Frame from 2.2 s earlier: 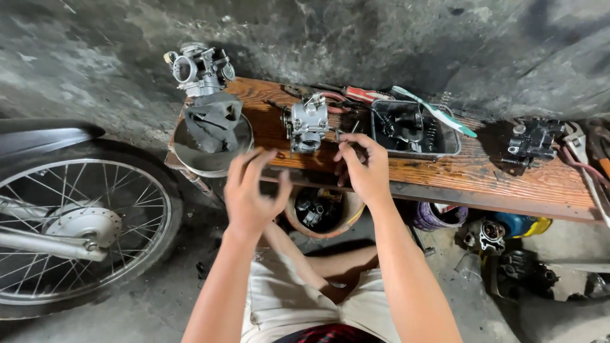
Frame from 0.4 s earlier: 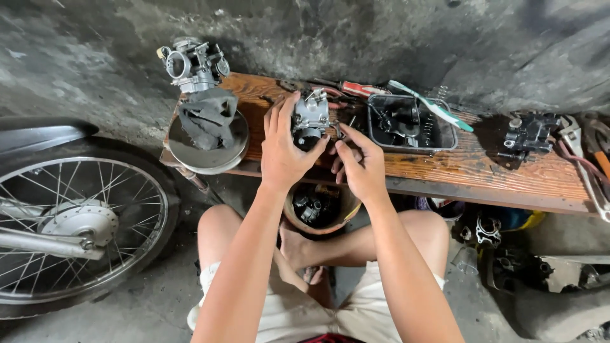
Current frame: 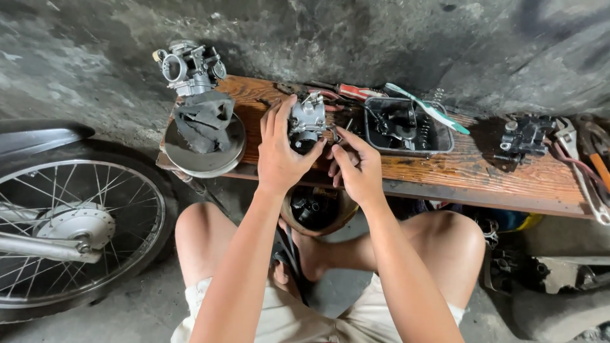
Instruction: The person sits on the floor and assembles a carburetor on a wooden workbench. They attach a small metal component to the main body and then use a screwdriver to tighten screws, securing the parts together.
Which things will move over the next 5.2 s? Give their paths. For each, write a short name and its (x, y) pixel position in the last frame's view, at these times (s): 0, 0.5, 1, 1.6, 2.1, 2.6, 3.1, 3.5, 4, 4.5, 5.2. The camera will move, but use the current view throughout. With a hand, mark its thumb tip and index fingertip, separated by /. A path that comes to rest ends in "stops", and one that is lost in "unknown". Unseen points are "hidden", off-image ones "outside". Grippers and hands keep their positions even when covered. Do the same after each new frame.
silver carburetor body: (308, 120) (306, 120) (307, 120) (309, 120) (309, 120) (310, 121) (311, 119) (312, 118) (312, 121) (332, 125) (336, 130)
stars-and-stripes handled screwdriver: (356, 92) (356, 92) (356, 92) (356, 92) (356, 92) (356, 92) (356, 90) (360, 80) (392, 58) (453, 106) (434, 133)
left hand: (325, 140)/(294, 97) (322, 139)/(293, 96) (325, 139)/(295, 97) (325, 139)/(295, 96) (325, 139)/(296, 94) (328, 139)/(298, 95) (329, 135)/(297, 92) (326, 137)/(297, 92) (325, 136)/(300, 97) (342, 137)/(325, 108) (346, 138)/(336, 111)
right hand: (338, 147)/(334, 129) (335, 147)/(333, 129) (335, 148)/(335, 129) (334, 150)/(334, 129) (337, 149)/(337, 128) (366, 108)/(359, 91) (366, 96)/(367, 87) (367, 87)/(369, 76) (393, 65)/(397, 44) (478, 98)/(496, 84) (459, 133)/(479, 120)

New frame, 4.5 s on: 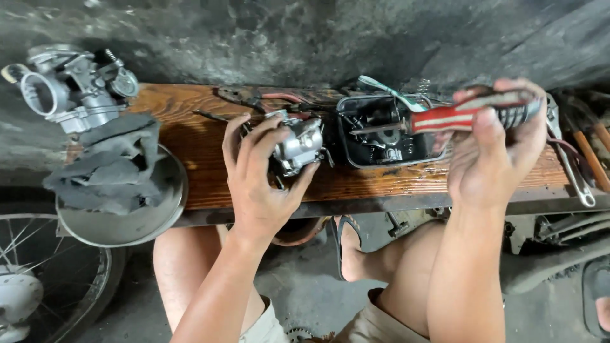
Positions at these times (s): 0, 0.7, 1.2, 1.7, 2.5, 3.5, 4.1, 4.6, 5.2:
silver carburetor body: (297, 144) (302, 147) (304, 146) (303, 145) (304, 145) (291, 142) (268, 135) (264, 138) (261, 137)
stars-and-stripes handled screwdriver: (453, 118) (428, 151) (425, 153) (422, 152) (423, 158) (417, 148) (360, 109) (312, 78) (305, 94)
left hand: (312, 162)/(285, 133) (317, 158)/(300, 133) (316, 157)/(303, 134) (323, 156)/(302, 136) (324, 158)/(305, 136) (311, 157)/(283, 130) (296, 155)/(247, 118) (292, 157)/(239, 120) (291, 152)/(239, 121)
right hand: (487, 108)/(507, 86) (460, 151)/(483, 131) (452, 154)/(478, 133) (448, 151)/(472, 132) (456, 166)/(475, 139) (491, 157)/(499, 107) (408, 90)/(451, 41) (331, 44)/outside (328, 52)/(341, 0)

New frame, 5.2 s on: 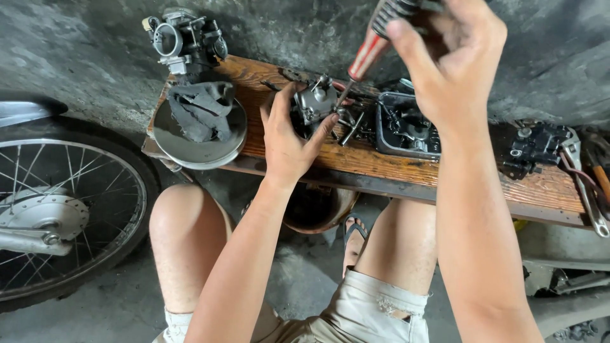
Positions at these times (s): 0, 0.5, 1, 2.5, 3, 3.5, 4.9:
stars-and-stripes handled screwdriver: (372, 50) (369, 51) (368, 56) (354, 54) (363, 51) stops
right hand: (392, 25)/outside (396, 21)/outside (407, 8)/(405, 10) (382, 5)/(384, 16) unknown

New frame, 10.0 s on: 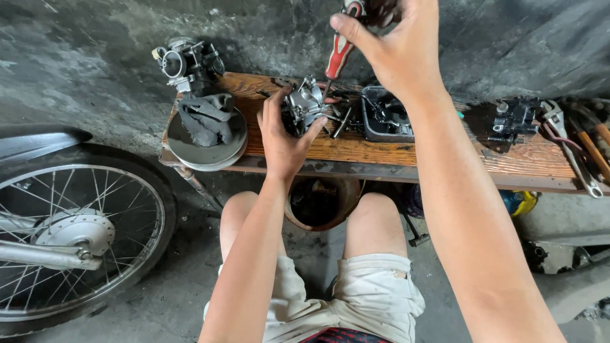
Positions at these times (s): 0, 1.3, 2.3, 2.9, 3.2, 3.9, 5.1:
stars-and-stripes handled screwdriver: (341, 48) (336, 53) (334, 51) (336, 52) (332, 52) (336, 46) (321, 46)
left hand: (324, 121)/(290, 89) (325, 122)/(290, 89) (325, 121)/(290, 88) (325, 122)/(290, 89) (325, 122)/(291, 90) (320, 118)/(290, 91) (304, 113)/(301, 95)
right hand: (336, 21)/(356, 5) (337, 11)/(347, 5) (341, 11)/(349, 2) (333, 15)/(348, 6) (341, 24)/(341, 7) (341, 32)/outside (324, 39)/outside

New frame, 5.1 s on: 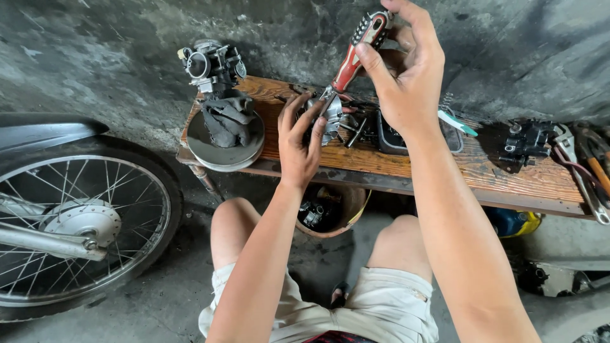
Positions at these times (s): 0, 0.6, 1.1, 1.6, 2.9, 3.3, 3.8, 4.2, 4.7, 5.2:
stars-and-stripes handled screwdriver: (355, 58) (344, 62) (345, 67) (336, 71) (337, 68) (339, 62) (338, 66) (336, 63) (335, 64) (342, 66)
left hand: (325, 121)/(324, 103) (328, 125)/(326, 106) (327, 126)/(325, 110) (326, 126)/(323, 114) (331, 105)/(322, 101) (323, 109)/(326, 99) stops
right hand: (357, 52)/(386, 6) (346, 60)/(365, 11) (351, 69)/(370, 23) (332, 60)/(352, 28) (323, 42)/(354, 25) (341, 38)/(354, 14) (329, 48)/(348, 18) (326, 51)/(340, 19) (327, 50)/(340, 25) (324, 54)/(336, 30)

